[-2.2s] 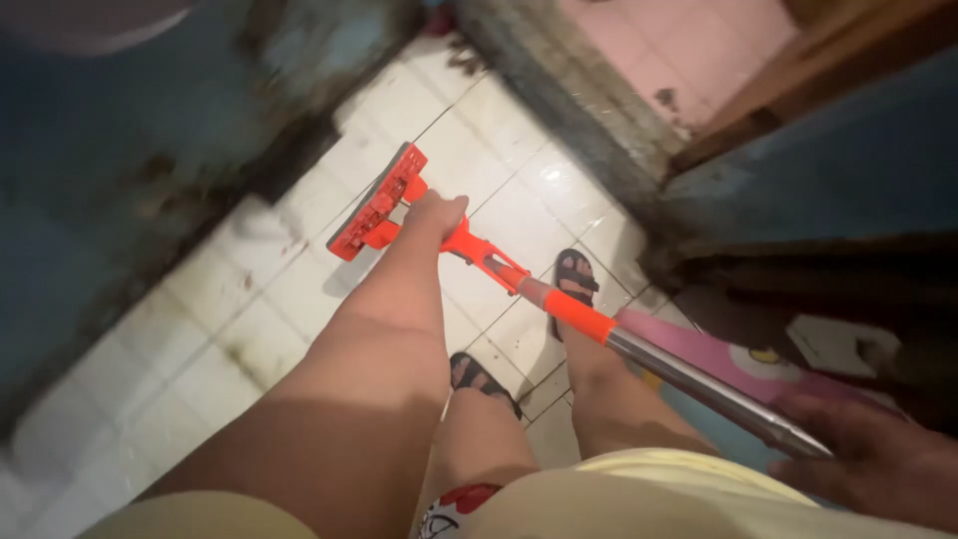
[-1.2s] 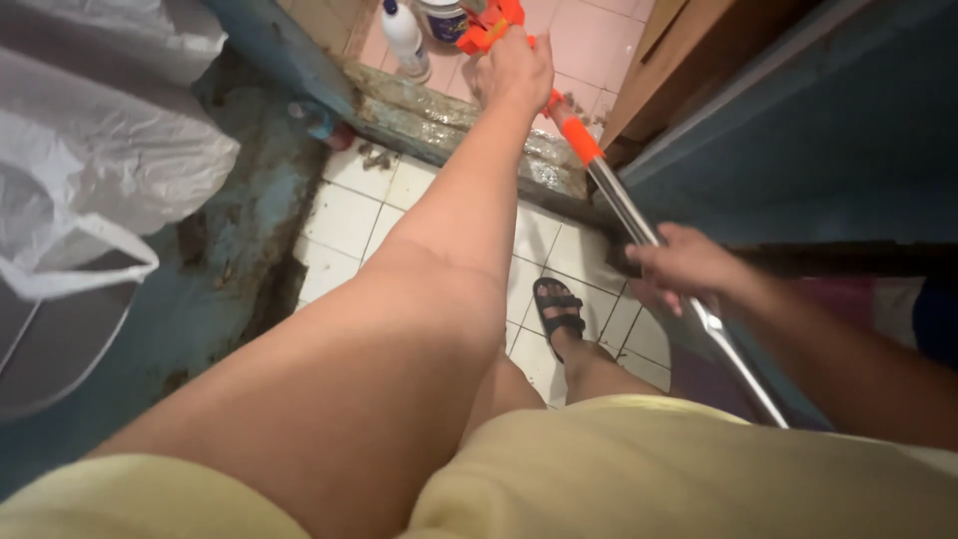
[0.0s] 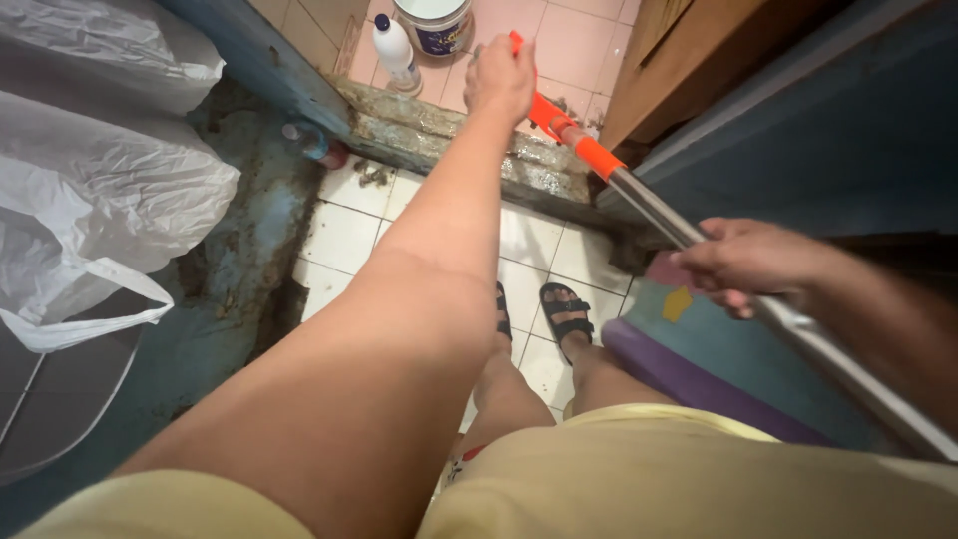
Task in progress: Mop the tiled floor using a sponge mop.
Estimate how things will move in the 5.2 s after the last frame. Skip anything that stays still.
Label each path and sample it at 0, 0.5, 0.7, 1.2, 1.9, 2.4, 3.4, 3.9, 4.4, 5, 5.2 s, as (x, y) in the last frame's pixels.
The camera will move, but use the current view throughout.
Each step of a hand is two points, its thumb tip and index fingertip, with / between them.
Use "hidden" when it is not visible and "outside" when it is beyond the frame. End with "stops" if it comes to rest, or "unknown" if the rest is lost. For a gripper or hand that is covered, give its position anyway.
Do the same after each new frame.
orange sponge mop with metal handle: (605, 163) (612, 231) (573, 296) (537, 337) (502, 476) (513, 537) outside outside outside outside outside
left hand: (530, 44)/(513, 55) (432, 172)/(423, 178) (440, 294)/(404, 279) (515, 425)/(503, 415) (502, 496)/(494, 488) (501, 537)/(504, 526) outside outside outside outside outside
right hand: (672, 255)/(693, 262) (807, 309)/(782, 284) (738, 347)/(722, 323) (645, 332)/(629, 313) (575, 444)/(567, 420) (563, 510)/(559, 481) outside outside outside outside outside

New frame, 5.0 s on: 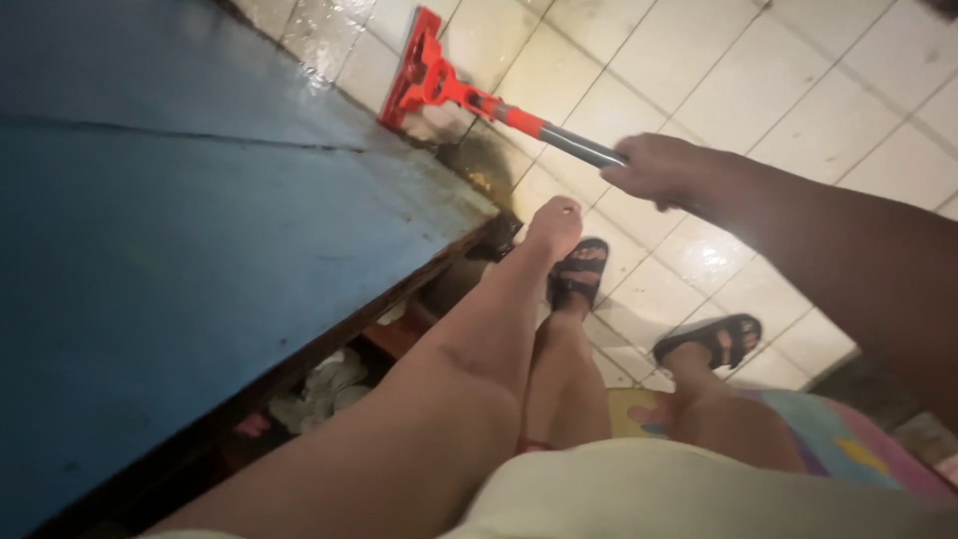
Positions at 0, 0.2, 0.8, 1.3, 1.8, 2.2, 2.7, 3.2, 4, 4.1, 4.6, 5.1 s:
orange sponge mop with metal handle: (531, 126) (552, 129) (641, 151) (779, 242) (689, 80) (763, 188) (814, 143) (897, 74) outside outside (887, 84) (899, 222)
left hand: (571, 216)/(576, 210) (573, 212)/(577, 210) (609, 230)/(616, 224) (618, 251)/(618, 242) (612, 257)/(612, 241) (638, 251)/(642, 238) (643, 257)/(632, 239) (631, 244)/(637, 238) (637, 249)/(633, 249) (653, 252)/(647, 256) (713, 235)/(713, 231) (757, 240)/(749, 238)
right hand: (602, 173)/(619, 172) (627, 176)/(640, 181) (711, 222)/(725, 222) (887, 362)/(891, 357) (753, 158)/(764, 177) (840, 280)/(839, 286) (874, 241)/(875, 265) (850, 82)/(839, 95) outside outside (902, 181)/(889, 209) (904, 317)/(909, 323)

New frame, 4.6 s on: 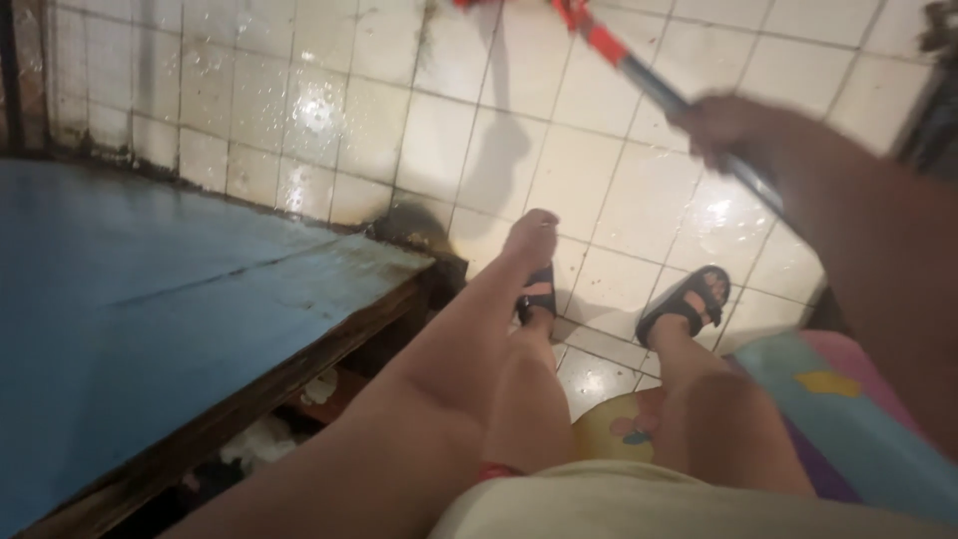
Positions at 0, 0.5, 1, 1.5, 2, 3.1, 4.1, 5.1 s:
orange sponge mop with metal handle: (615, 52) (676, 157) (851, 384) outside outside outside (706, 276) (405, 175)
left hand: (554, 224)/(559, 219) (592, 213)/(592, 213) (842, 150)/(827, 122) outside outside outside (538, 222)/(534, 211) (437, 230)/(439, 230)
right hand: (669, 120)/(687, 144) (722, 235)/(736, 238) (890, 516)/(862, 514) outside outside outside (770, 358)/(783, 343) (468, 206)/(489, 197)

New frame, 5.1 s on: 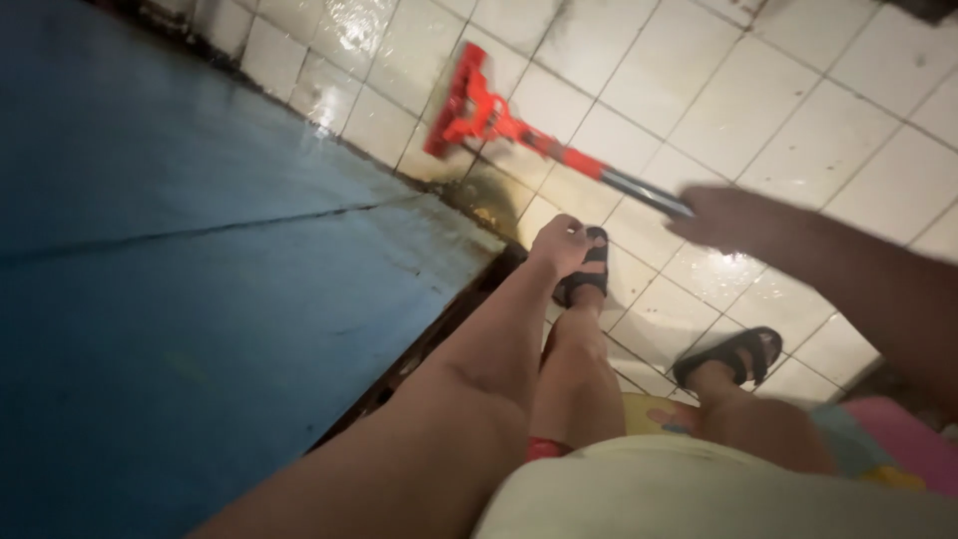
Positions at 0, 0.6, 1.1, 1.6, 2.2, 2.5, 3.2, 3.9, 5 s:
orange sponge mop with metal handle: (593, 168) (574, 183) (574, 185) (573, 198) (498, 140) (613, 199) (675, 145) (617, 0) outside
left hand: (582, 229)/(577, 227) (578, 231)/(575, 230) (557, 232)/(558, 229) (557, 226)/(558, 224) (536, 213)/(538, 211) (550, 205)/(552, 204) (545, 191)/(543, 194) (588, 157)/(584, 160) (629, 119)/(621, 126)
right hand: (665, 226)/(682, 220) (649, 226)/(663, 217) (648, 230)/(662, 230) (640, 248)/(650, 235) (557, 180)/(579, 182) (694, 252)/(715, 260) (774, 200)/(808, 216) (707, 41)/(753, 63) outside

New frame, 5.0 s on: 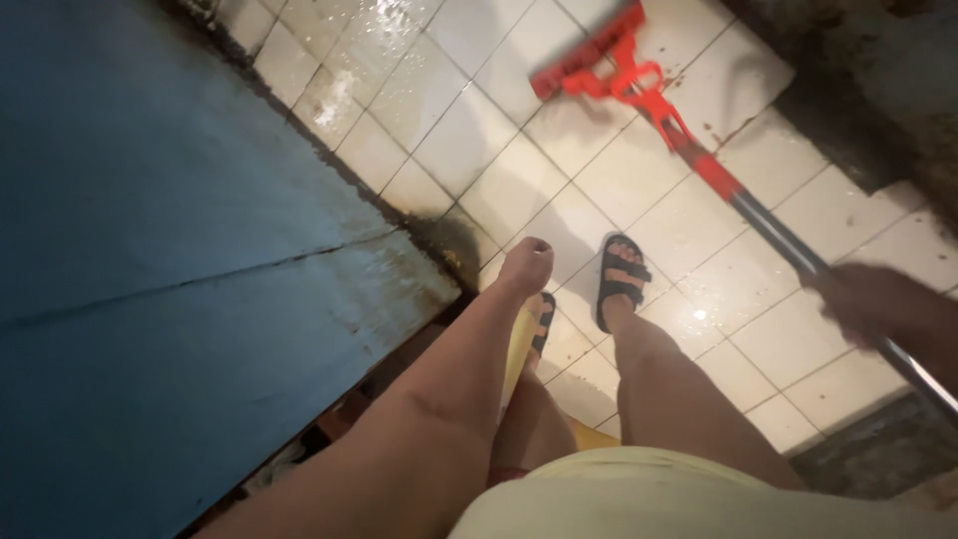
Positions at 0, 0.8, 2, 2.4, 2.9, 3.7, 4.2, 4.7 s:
orange sponge mop with metal handle: (726, 186) (760, 132) (819, 340) (713, 328) (738, 461) outside (937, 526) outside
left hand: (550, 251)/(546, 250) (566, 245)/(562, 243) (560, 276)/(560, 273) (528, 314)/(527, 312) (604, 360)/(601, 358) (736, 439)/(726, 427) (737, 434)/(728, 422) (743, 446)/(734, 435)
right hand: (803, 279)/(816, 300) (841, 223)/(855, 253) (835, 441)/(834, 464) (718, 418)/(718, 443) outside outside outside outside

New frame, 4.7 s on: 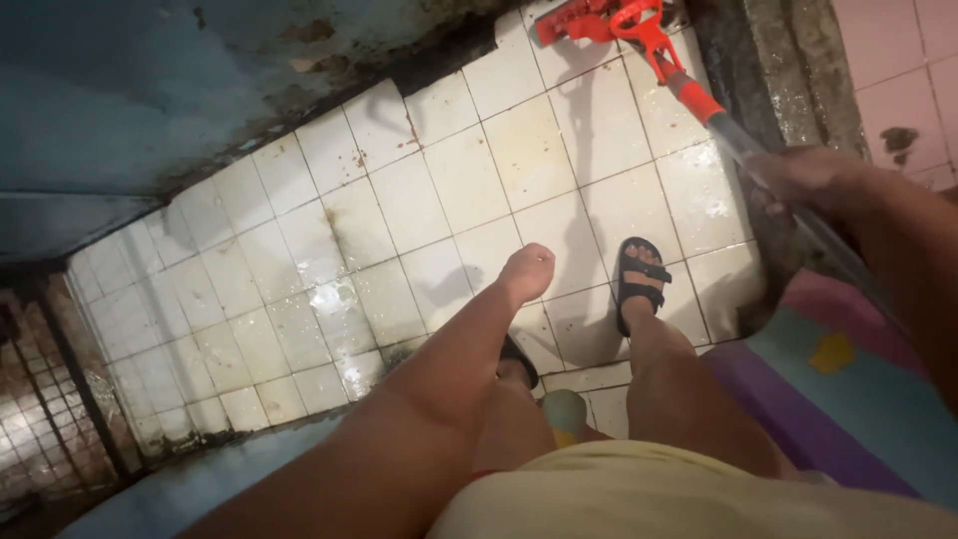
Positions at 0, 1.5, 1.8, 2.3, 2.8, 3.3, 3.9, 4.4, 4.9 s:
orange sponge mop with metal handle: (707, 108) (713, 149) (749, 235) (634, 100) (673, 166) (616, 107) (683, 87) (735, 249) (727, 193)
left hand: (547, 260)/(549, 260) (570, 266)/(574, 266) (567, 267)/(572, 267) (545, 268)/(546, 269) (565, 261)/(570, 260) (552, 272)/(555, 272) (555, 263)/(561, 263) stops
right hand: (743, 167)/(751, 198) (747, 211)/(738, 238) (776, 298)/(784, 328) (665, 158)/(678, 198) (703, 223)/(722, 244) (666, 151)/(673, 169) (728, 141)/(726, 169) (780, 305)/(769, 331) (763, 256)/(755, 285)

